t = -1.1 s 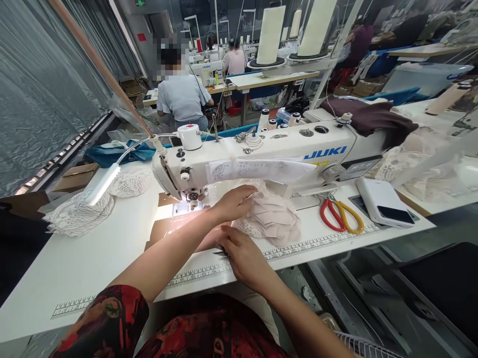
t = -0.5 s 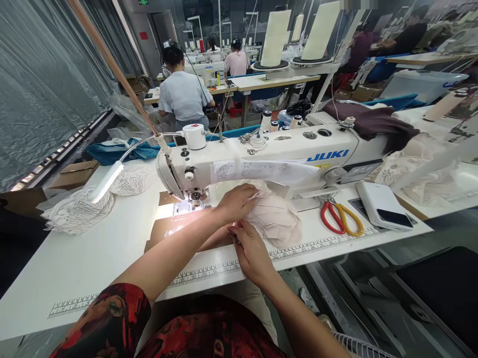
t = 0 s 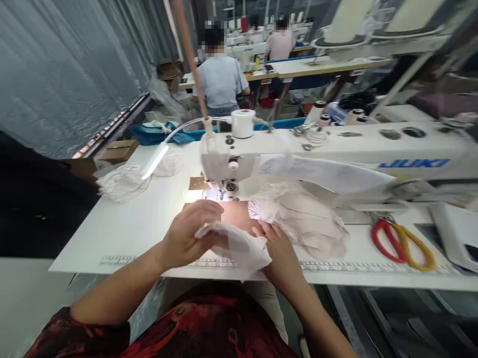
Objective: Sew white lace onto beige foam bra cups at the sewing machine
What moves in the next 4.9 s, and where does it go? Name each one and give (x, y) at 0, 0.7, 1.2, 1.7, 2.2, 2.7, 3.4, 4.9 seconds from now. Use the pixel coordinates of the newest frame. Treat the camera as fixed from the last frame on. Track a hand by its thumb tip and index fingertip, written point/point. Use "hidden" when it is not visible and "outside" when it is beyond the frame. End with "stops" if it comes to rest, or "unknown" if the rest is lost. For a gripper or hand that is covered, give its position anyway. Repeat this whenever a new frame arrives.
beige bra cup with white lace: (238, 249) (167, 255) (132, 254) (143, 232) (175, 275) (214, 231) (184, 280) (185, 250)
beige bra cup with white lace: hidden hidden hidden (82, 237) (159, 220) (117, 216) (112, 219) (112, 219)
left hand: (221, 230)/(227, 223) (166, 217)/(171, 223) (116, 214)/(127, 224) (57, 214)/(82, 221) (167, 237)/(173, 223) (138, 239)/(140, 215) (171, 282)/(187, 231) (158, 253)/(163, 247)
right hand: (262, 245)/(253, 228) (178, 246)/(184, 224) (142, 230)/(157, 238) (150, 216)/(154, 204) (177, 259)/(184, 249) (202, 261)/(201, 260) (183, 272)/(190, 265) (195, 245)/(202, 246)

